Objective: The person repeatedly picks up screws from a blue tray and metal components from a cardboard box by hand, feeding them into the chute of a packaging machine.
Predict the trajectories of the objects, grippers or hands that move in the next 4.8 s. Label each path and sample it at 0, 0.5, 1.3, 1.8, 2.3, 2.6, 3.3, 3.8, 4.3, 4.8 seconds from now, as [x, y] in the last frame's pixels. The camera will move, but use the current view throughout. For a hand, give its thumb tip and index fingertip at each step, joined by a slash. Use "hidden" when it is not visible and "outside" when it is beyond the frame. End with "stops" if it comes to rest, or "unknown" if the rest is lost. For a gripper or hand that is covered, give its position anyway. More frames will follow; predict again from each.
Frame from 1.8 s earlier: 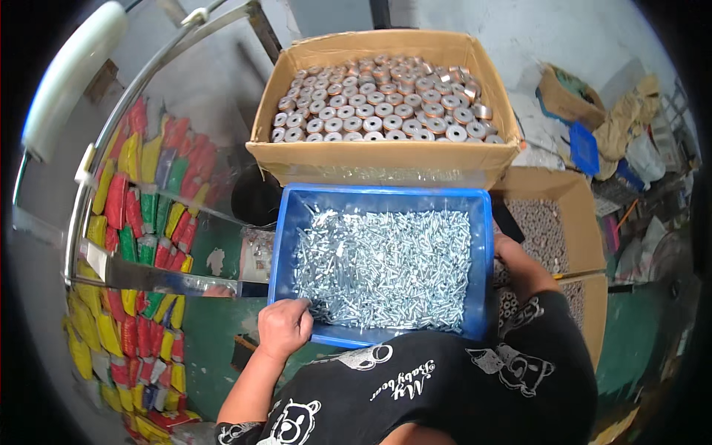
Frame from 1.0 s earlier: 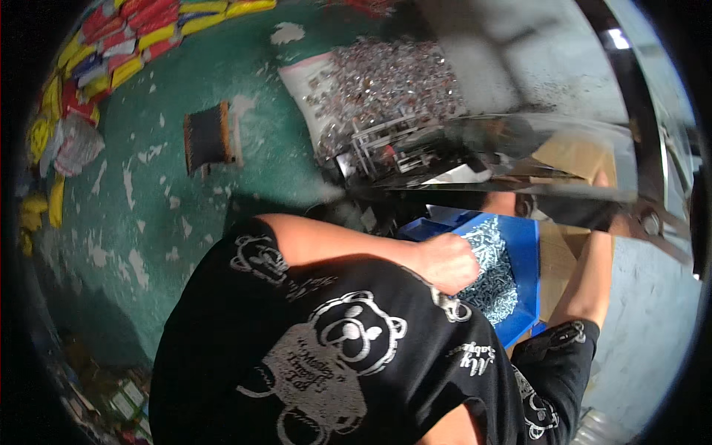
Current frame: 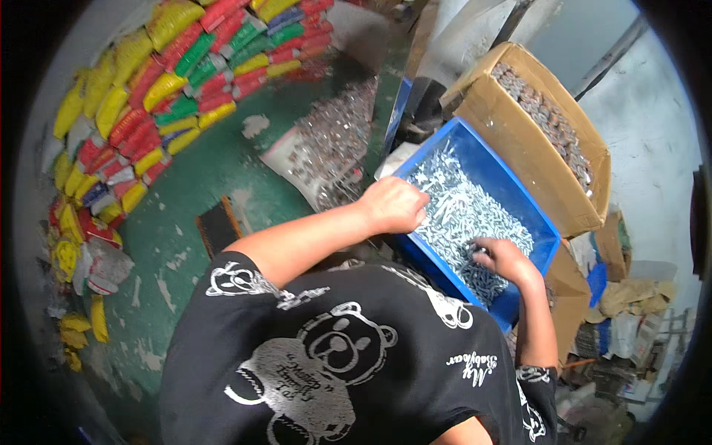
left hand: [418, 211]/[411, 209] [418, 209]/[410, 207] [270, 199]/[276, 198] [249, 206]/[253, 209] [226, 181]/[227, 183] [241, 195]/[245, 197] [205, 225]/[209, 224] [213, 240]/[213, 240] [216, 235]/[215, 237] [218, 196]/[216, 200]
right hand: [477, 257]/[475, 242] [471, 289]/[473, 269] [482, 248]/[487, 250] [492, 255]/[496, 260] [487, 246]/[491, 252] [489, 253]/[493, 258] [491, 255]/[497, 259] [493, 259]/[495, 264] [489, 252]/[490, 258] [488, 252]/[493, 255]

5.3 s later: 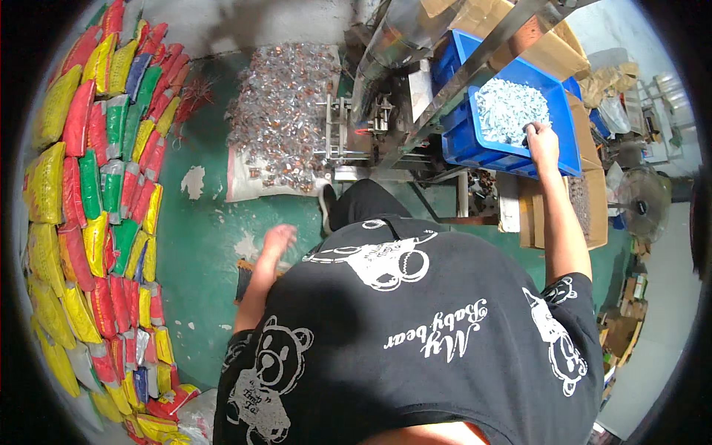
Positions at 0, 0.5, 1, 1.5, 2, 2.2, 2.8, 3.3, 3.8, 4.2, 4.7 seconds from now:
small bunch of silver screws: hidden hidden hidden hidden hidden hidden [489, 91] [489, 76] [505, 49] hidden hidden
left hand: [288, 231]/[292, 232] [349, 197]/[352, 194] [487, 127]/[483, 123] [490, 126]/[480, 126] [498, 124]/[487, 129] [499, 128]/[488, 129] [502, 128]/[491, 132] [499, 128]/[487, 133] [498, 130]/[485, 133] [480, 117]/[470, 118] [479, 117]/[467, 120]
right hand: [529, 124]/[529, 126] [509, 131]/[509, 127] [480, 89]/[474, 79] [493, 112]/[483, 100] [533, 103]/[530, 102] [538, 99]/[539, 95] [490, 94]/[487, 92] [485, 72]/[482, 76] [511, 48]/[499, 37] [595, 177]/[589, 174] [560, 197]/[561, 196]

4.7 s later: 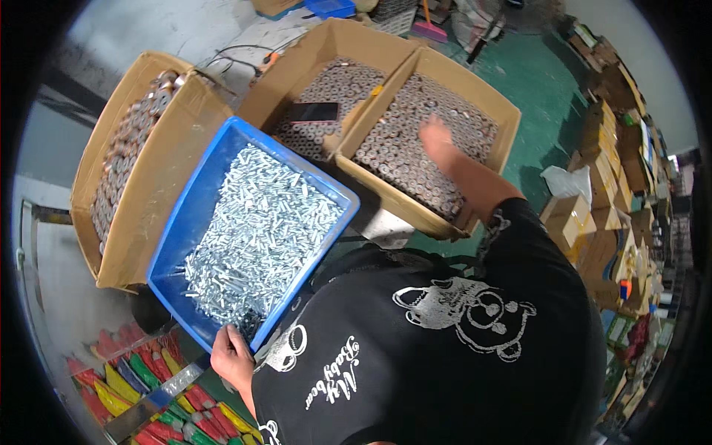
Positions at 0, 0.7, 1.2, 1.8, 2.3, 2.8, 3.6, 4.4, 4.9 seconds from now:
small bunch of silver screws: hidden hidden hidden hidden hidden hidden [234, 205] [210, 222] [153, 298]
left hand: [226, 327]/[229, 332] [233, 336]/[236, 339] [240, 333]/[241, 337] [240, 325]/[243, 334] [243, 322]/[248, 328] [234, 323]/[238, 329] [232, 325]/[234, 332] [242, 318]/[246, 322] [245, 319]/[248, 323]
right hand: [425, 132]/[426, 126] [316, 139]/[315, 138] [312, 137]/[315, 136] [154, 121]/[158, 111] [118, 268]/[124, 240] [238, 223]/[229, 216] [239, 205]/[238, 203] [208, 233]/[212, 220] [142, 298]/[141, 289]

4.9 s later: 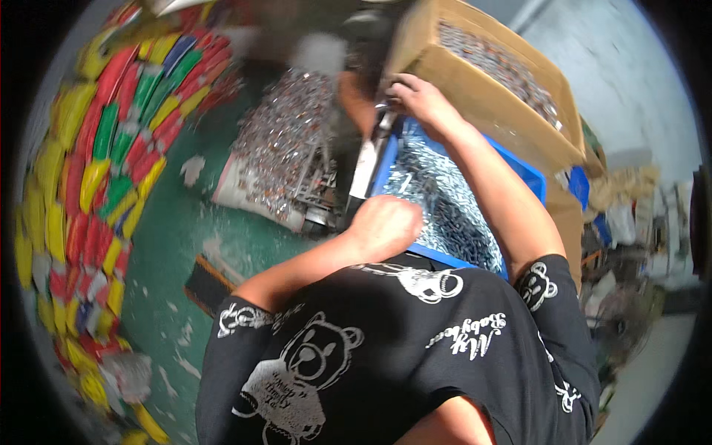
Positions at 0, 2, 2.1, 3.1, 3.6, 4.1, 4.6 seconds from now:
left hand: [416, 223]/[406, 225] [413, 149]/[418, 128] [412, 151]/[419, 128] [385, 213]/[390, 207] [389, 215]/[393, 208] [396, 217]/[395, 216] [424, 218]/[420, 216]
right hand: [397, 90]/[393, 86] [533, 302]/[529, 300] [542, 296]/[538, 293] [492, 218]/[488, 222] [487, 219]/[489, 220] [559, 127]/[555, 138] [471, 40]/[472, 36]

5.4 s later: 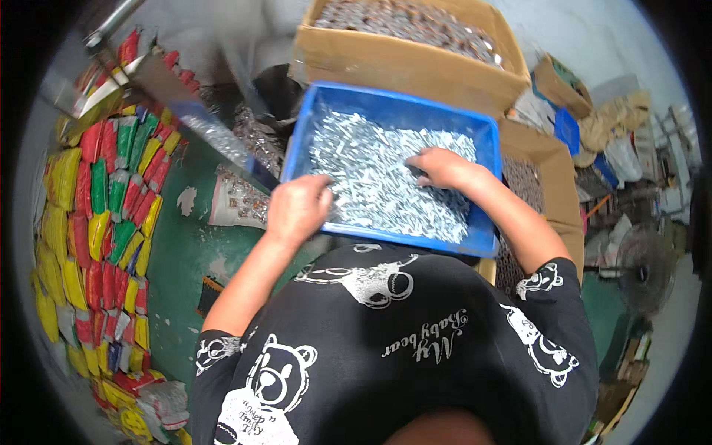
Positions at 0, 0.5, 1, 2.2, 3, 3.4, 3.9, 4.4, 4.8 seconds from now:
left hand: [324, 190]/[328, 181] [317, 187]/[321, 179] [323, 185]/[325, 179] [336, 202]/[338, 194] [300, 180]/[304, 174] [295, 176]/[298, 169] [457, 228]/[474, 231] [473, 274]/[469, 287] [470, 285]/[471, 301]
right hand: [418, 171]/[413, 161] [413, 162]/[415, 167] [420, 168]/[421, 165] [319, 89]/[321, 75] [475, 267]/[482, 251] [468, 316]/[465, 289] [524, 304]/[547, 285] [541, 297]/[536, 299] [534, 305]/[543, 309]

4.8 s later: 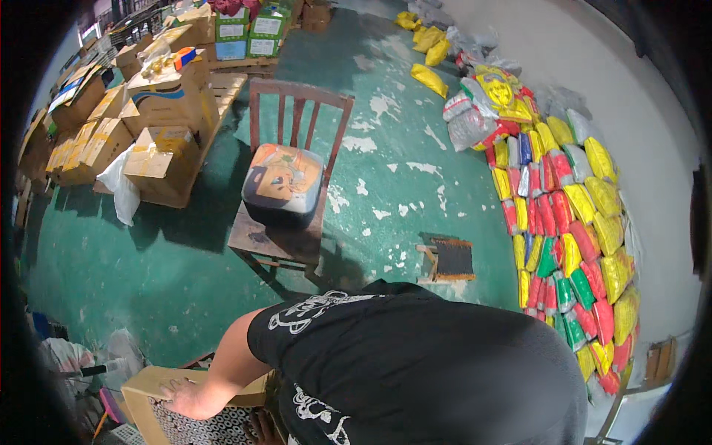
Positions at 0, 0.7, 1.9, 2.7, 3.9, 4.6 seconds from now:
handful of round metal bushings: hidden hidden hidden hidden [229, 421] [204, 444]
left hand: [273, 415]/[264, 401] [283, 421]/[265, 411] [234, 428]/[214, 423] [273, 413]/[260, 397] [250, 423]/[241, 419] [219, 440]/[210, 439]
right hand: [184, 408]/[168, 402] [187, 413]/[172, 400] [205, 398]/[207, 395] [193, 412]/[176, 398] [189, 391]/[183, 393] [190, 394]/[184, 392]

